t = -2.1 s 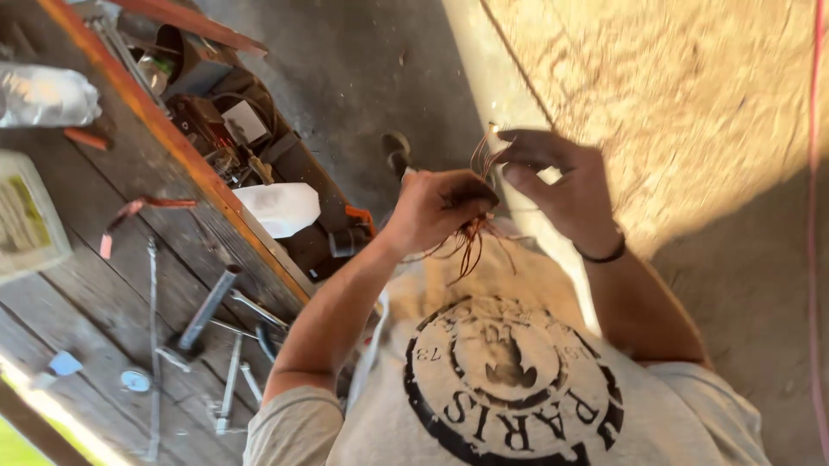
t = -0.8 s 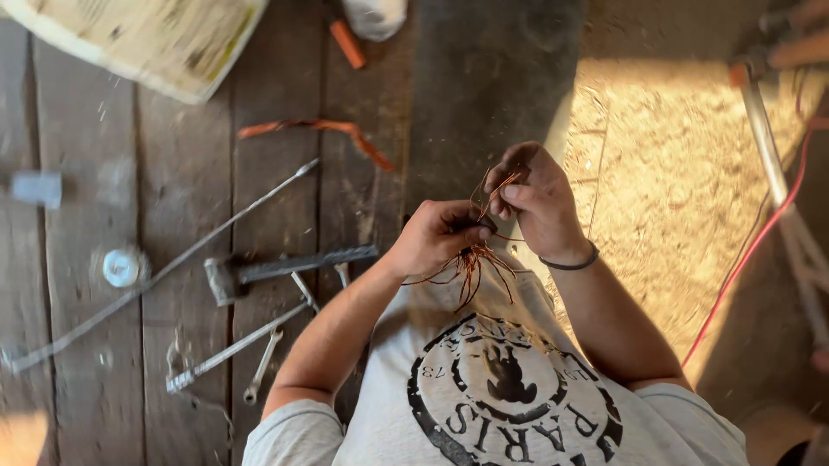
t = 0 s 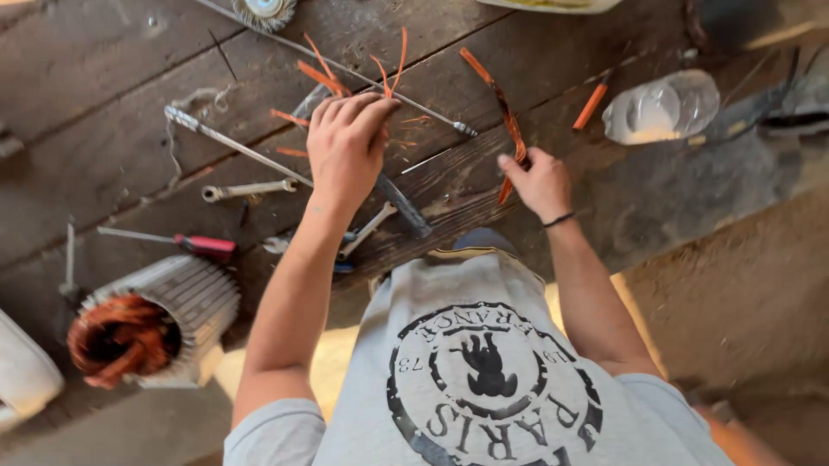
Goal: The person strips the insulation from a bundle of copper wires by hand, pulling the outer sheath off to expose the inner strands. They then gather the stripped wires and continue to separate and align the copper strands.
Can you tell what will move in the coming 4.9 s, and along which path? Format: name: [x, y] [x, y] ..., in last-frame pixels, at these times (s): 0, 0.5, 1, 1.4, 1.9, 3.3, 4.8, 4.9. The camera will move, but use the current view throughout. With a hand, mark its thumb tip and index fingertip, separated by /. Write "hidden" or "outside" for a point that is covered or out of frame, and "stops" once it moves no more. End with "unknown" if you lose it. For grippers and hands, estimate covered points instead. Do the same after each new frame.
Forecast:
splayed bunch of twisted copper wires: [356, 101] [433, 130] stops
thick bent copper wire bundle: [506, 114] [528, 133] [525, 271] [487, 343] [490, 354] [539, 294] hidden hidden
left hand: [379, 122]/[395, 103] [425, 198]/[437, 181] [499, 277]/[499, 246] [436, 350]/[429, 342] [441, 375]/[438, 359] [527, 336]/[519, 330] [431, 351]/[432, 334] [434, 348]/[434, 328]
right hand: [501, 157]/[526, 172] [566, 173]/[551, 187] [584, 275]/[560, 305] [542, 343]/[533, 346] [547, 357]/[535, 356] [580, 284]/[579, 252] unknown

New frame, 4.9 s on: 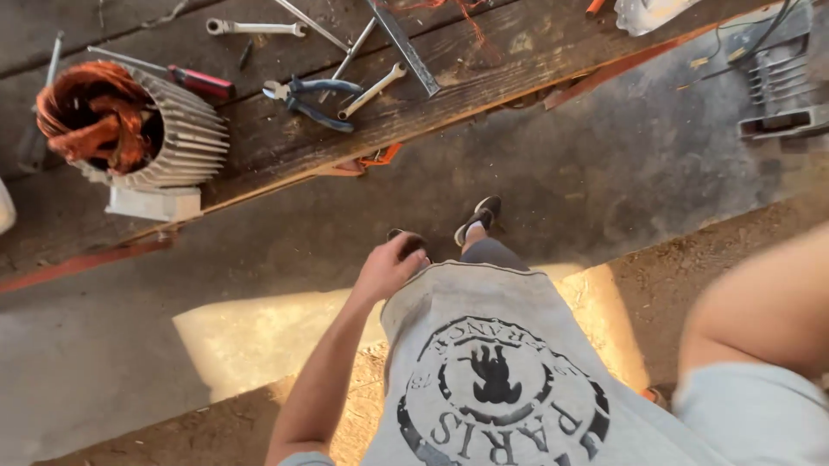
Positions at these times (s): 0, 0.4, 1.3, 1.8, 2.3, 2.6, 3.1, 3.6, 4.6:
thick bent copper wire bundle: hidden [581, 196] [581, 202] [611, 261] [555, 369] [532, 373] [504, 463] [518, 385] [504, 377]
left hand: [426, 258]/[427, 242] [442, 273]/[444, 260] [589, 238]/[575, 211] [679, 272]/[651, 269] [690, 317]/[719, 281] [545, 406]/[553, 405] outside [532, 408]/[531, 390] [515, 405]/[517, 400]
right hand: [696, 16]/[708, 20] [559, 208]/[563, 212] [569, 230]/[569, 248] [566, 312]/[556, 331] [511, 380]/[483, 385] [487, 390]/[489, 384] [485, 459]/[490, 465] [500, 390]/[501, 392] [513, 400]/[509, 392]

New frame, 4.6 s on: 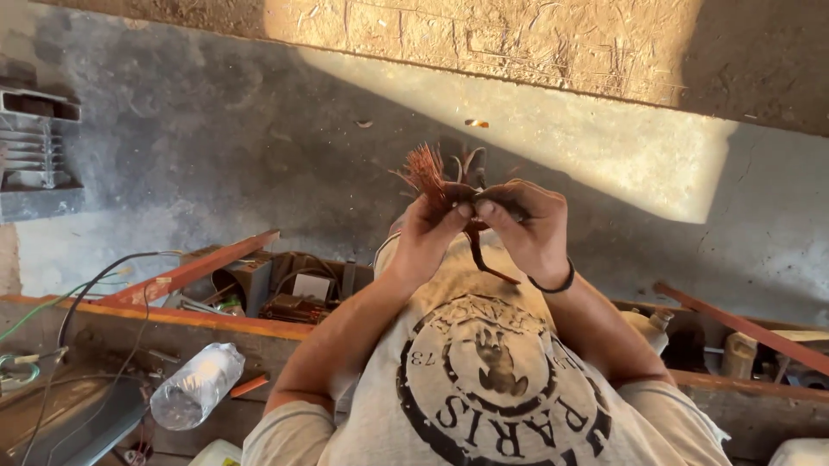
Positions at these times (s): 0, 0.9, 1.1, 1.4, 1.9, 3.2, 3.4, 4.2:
thick bent copper wire bundle: [453, 214] [489, 225] [481, 224] [471, 222] [464, 222] [468, 224] [471, 229] [462, 214]
left hand: [477, 205]/[480, 194] [517, 214]/[515, 208] [514, 215]/[514, 204] [500, 213]/[499, 205] [487, 211]/[489, 209] [495, 207]/[505, 214] [500, 209]/[508, 219] [464, 186]/[473, 200]
right hand: [481, 197]/[480, 196] [528, 192]/[525, 194] [524, 190]/[521, 195] [522, 188]/[518, 177] [524, 181]/[515, 176] [514, 189]/[525, 175] [510, 189]/[515, 168] [532, 198]/[539, 190]

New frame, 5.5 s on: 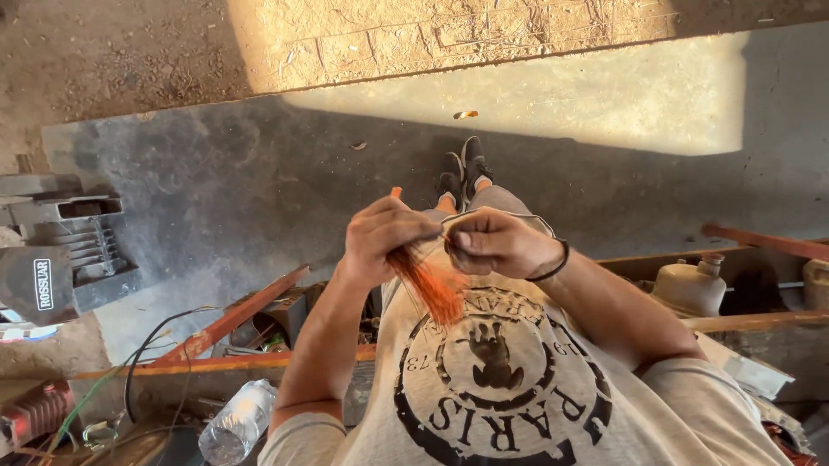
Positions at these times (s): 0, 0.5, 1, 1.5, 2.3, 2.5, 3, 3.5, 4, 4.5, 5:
thick bent copper wire bundle: [405, 256] [392, 253] [409, 232] [395, 230] [378, 223] [378, 217] [378, 206] [443, 202] [432, 193] [418, 188] [415, 189]
left hand: [427, 233]/[437, 229] [419, 229]/[428, 226] [432, 219]/[434, 213] [427, 217]/[426, 208] [418, 207]/[419, 200] [416, 202]/[416, 196] [397, 187]/[404, 176] [459, 193]/[454, 171] [440, 183]/[440, 180] [432, 177]/[436, 174] [430, 171]/[431, 173]
right hand: [458, 237]/[457, 257] [456, 234]/[458, 251] [470, 220]/[475, 227] [482, 227]/[488, 233] [480, 245]/[494, 204] [494, 225]/[498, 244] [482, 221]/[480, 236] [472, 194]/[467, 172] [444, 167]/[456, 173] [440, 165]/[454, 171] [448, 159]/[455, 167]

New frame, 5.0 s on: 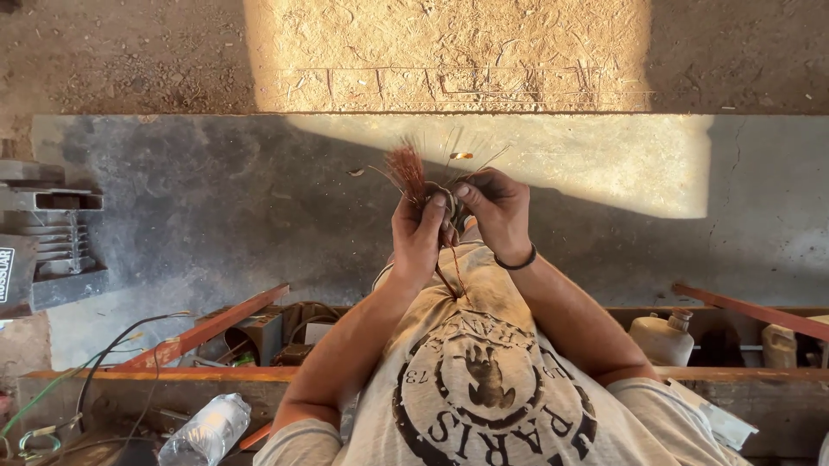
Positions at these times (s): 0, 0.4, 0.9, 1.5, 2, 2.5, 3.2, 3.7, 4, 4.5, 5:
left hand: [441, 196]/[441, 198] [437, 193]/[436, 199] [431, 192]/[431, 197] [431, 193]/[432, 195] [429, 193]/[428, 197] [429, 194]/[429, 197] [429, 193]/[432, 195] [429, 196]/[432, 196] [422, 196]/[426, 192] [425, 197]/[428, 190] [429, 198]/[431, 188]
right hand: [459, 187]/[464, 196] [458, 178]/[459, 183] [461, 176]/[457, 181] [463, 170]/[463, 172] [465, 172]/[461, 162] [454, 178]/[454, 165] [466, 170]/[464, 162] [445, 175]/[443, 171] [445, 171]/[445, 177] [444, 171]/[445, 172] [441, 177]/[444, 175]

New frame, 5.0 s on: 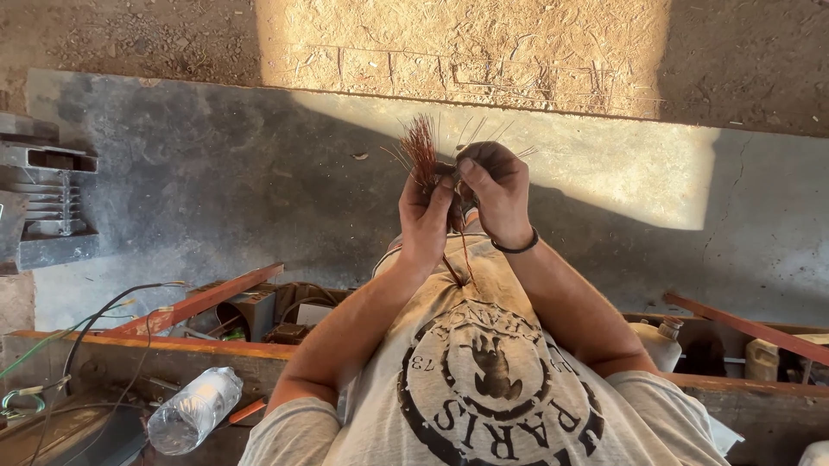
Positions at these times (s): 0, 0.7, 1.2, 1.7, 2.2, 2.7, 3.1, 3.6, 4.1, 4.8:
thick bent copper wire bundle: [433, 198] [431, 198] [429, 198] [408, 190] [446, 210] [460, 188] [457, 227] [430, 237] [419, 239] [406, 227]
left hand: [449, 184]/[451, 174] [446, 182]/[449, 174] [440, 180]/[440, 180] [427, 171]/[423, 175] [473, 224]/[461, 217] [506, 202]/[511, 195] [495, 221]/[502, 211] [480, 229]/[481, 224] [471, 229]/[471, 225] [450, 219]/[449, 214]
right hand: [462, 163]/[465, 162] [473, 161]/[470, 143] [478, 155]/[478, 152] [559, 149]/[574, 137] [490, 224]/[490, 243] [514, 230]/[506, 228] [495, 253]/[495, 222] [487, 276]/[493, 231] [505, 251]/[507, 251] [489, 250]/[500, 238]

